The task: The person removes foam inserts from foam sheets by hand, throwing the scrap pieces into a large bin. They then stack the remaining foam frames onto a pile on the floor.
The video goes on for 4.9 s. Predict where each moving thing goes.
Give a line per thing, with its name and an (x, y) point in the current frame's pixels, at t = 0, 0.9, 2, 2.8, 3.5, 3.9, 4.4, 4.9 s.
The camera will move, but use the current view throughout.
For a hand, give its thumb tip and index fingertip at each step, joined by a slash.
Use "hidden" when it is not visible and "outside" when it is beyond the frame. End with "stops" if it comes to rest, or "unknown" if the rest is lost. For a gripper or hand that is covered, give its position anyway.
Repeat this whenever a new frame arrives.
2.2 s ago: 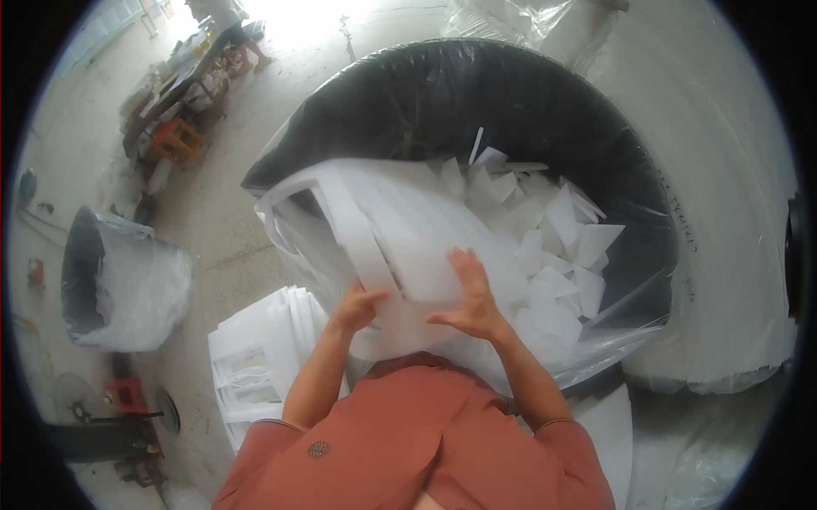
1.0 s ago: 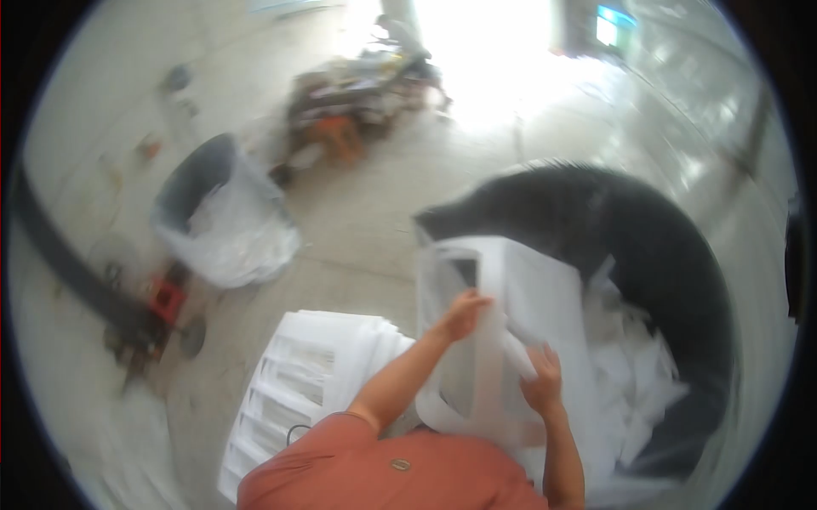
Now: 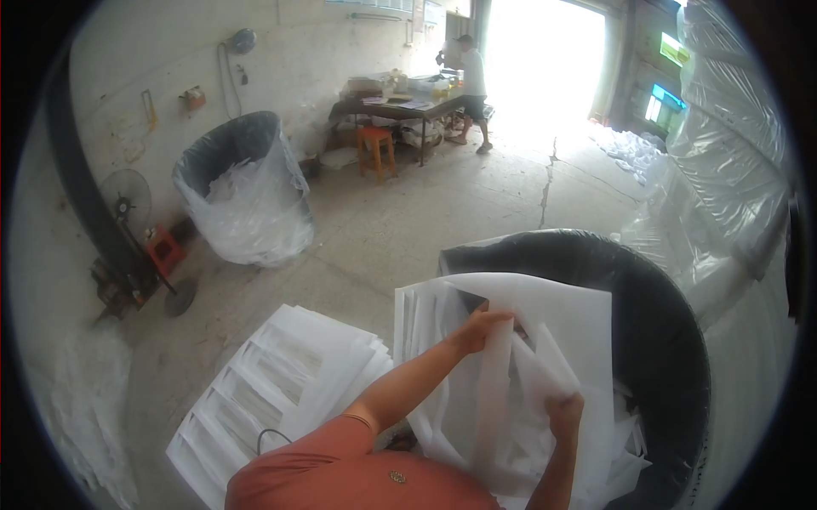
bunch of white die-cut foam sheets: (495, 370) (530, 367) (494, 377) (488, 377) (491, 376) (486, 375) (493, 384) (482, 393)
white foam insert pieces: hidden hidden hidden hidden (524, 375) (518, 400) hidden hidden
white foam insert pieces: hidden hidden hidden hidden hidden hidden (528, 369) (521, 385)
left hand: (512, 311)/(516, 302) (506, 296)/(514, 283) (502, 446)/(508, 425) (492, 375)/(495, 378) (521, 401)/(515, 404) (506, 348)/(507, 355) (521, 365)/(514, 391) (509, 372)/(512, 377)
right hand: (554, 398)/(560, 374) (600, 430)/(607, 434) (509, 444)/(535, 423) (509, 445)/(523, 426) (524, 418)/(543, 394) (521, 418)/(531, 397) (515, 412)/(544, 374) (534, 397)/(536, 376)

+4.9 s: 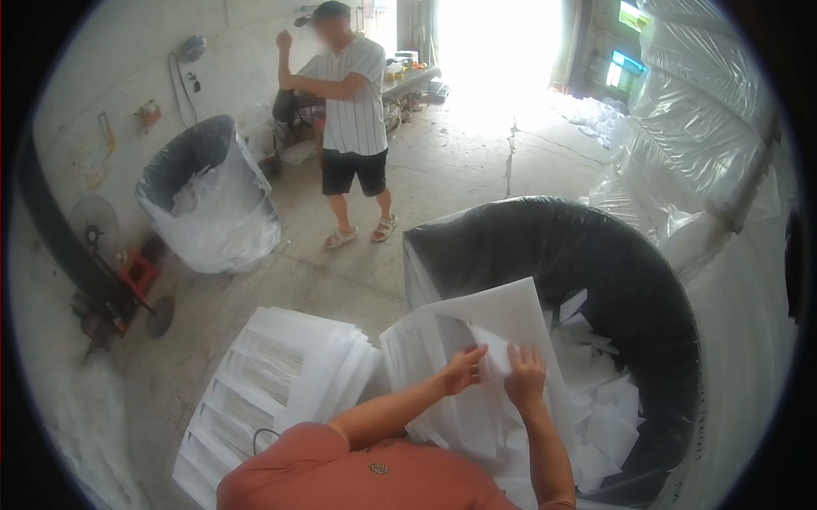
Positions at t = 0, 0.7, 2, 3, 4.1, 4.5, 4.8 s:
bunch of white die-cut foam sheets: (462, 370) (459, 354) (428, 315) (425, 323) (170, 410) (222, 412) (251, 426)
white foam insert pieces: (500, 357) (519, 346) hidden hidden hidden hidden hidden
left hand: (486, 346)/(491, 350) (473, 315)/(480, 321) (408, 237)/(406, 239) (338, 430)/(400, 406) (132, 491)/(123, 476) outside (255, 504)/(257, 502)
right hand: (516, 368)/(514, 347) (537, 370)/(540, 353) (442, 440)/(458, 410) (453, 337)/(481, 294) (292, 319)/(292, 302) (276, 339)/(277, 339) (325, 382)/(335, 382)

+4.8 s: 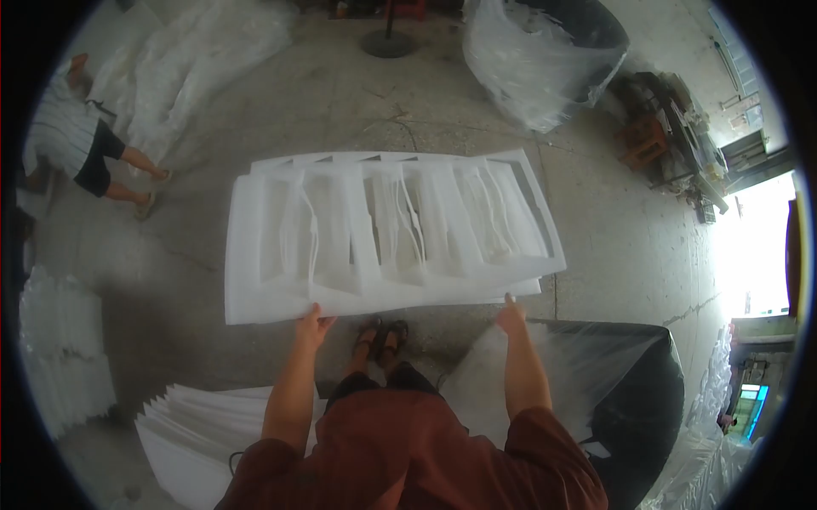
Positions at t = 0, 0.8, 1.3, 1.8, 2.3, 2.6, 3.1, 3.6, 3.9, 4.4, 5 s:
left hand: (319, 305)/(318, 300) (292, 365)/(287, 370) (224, 375)/(219, 371) (142, 289)/(143, 282) (127, 246)/(126, 248) (151, 197)/(152, 202) (202, 78)/(205, 79) (211, 94)/(213, 95) (217, 84)/(219, 86) (310, 46)/(313, 47) (381, 65)/(388, 71)
right hand: (501, 297)/(500, 302) (422, 349)/(427, 336) (376, 350)/(385, 340) (289, 319)/(301, 327) (283, 283)/(292, 297) (300, 173)/(310, 179) (274, 122)/(283, 128) (267, 115)/(269, 127) (297, 88)/(299, 98) (322, 113)/(319, 124) (237, 92)/(233, 91)

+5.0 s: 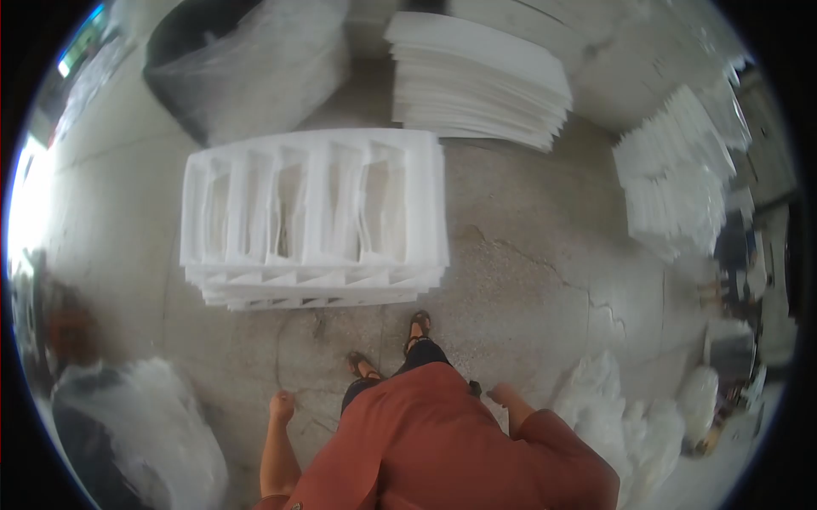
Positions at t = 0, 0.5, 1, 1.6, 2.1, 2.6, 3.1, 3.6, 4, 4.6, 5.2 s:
left hand: (293, 397)/(287, 393) (415, 303)/(411, 298) (486, 243)/(484, 235) (480, 175)/(476, 171) (515, 204)/(510, 199) (516, 200)/(511, 196) (534, 204)/(529, 200) (526, 208)/(521, 203) (519, 209)/(513, 203) (514, 198)/(510, 194) (534, 212)/(529, 209)
right hand: (486, 388)/(492, 393) (522, 361)/(520, 362) (538, 365)/(533, 370) (563, 283)/(558, 288) (552, 318)/(545, 325) (550, 324)/(537, 327) (567, 327)/(556, 331) (573, 332)/(564, 334) (575, 331)/(567, 333) (566, 334)/(561, 335) (552, 334)/(548, 336)

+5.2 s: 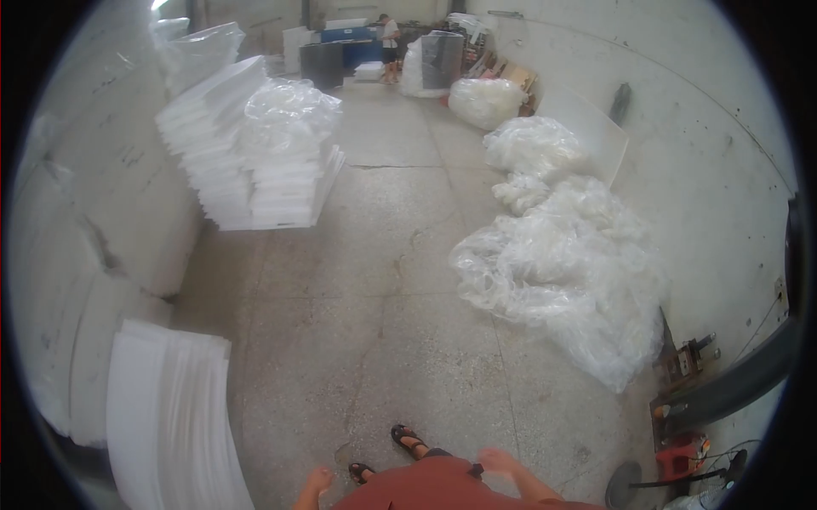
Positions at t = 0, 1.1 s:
left hand: (333, 474)/(329, 473) outside
right hand: (483, 463)/(481, 457) (399, 441)/(399, 431)

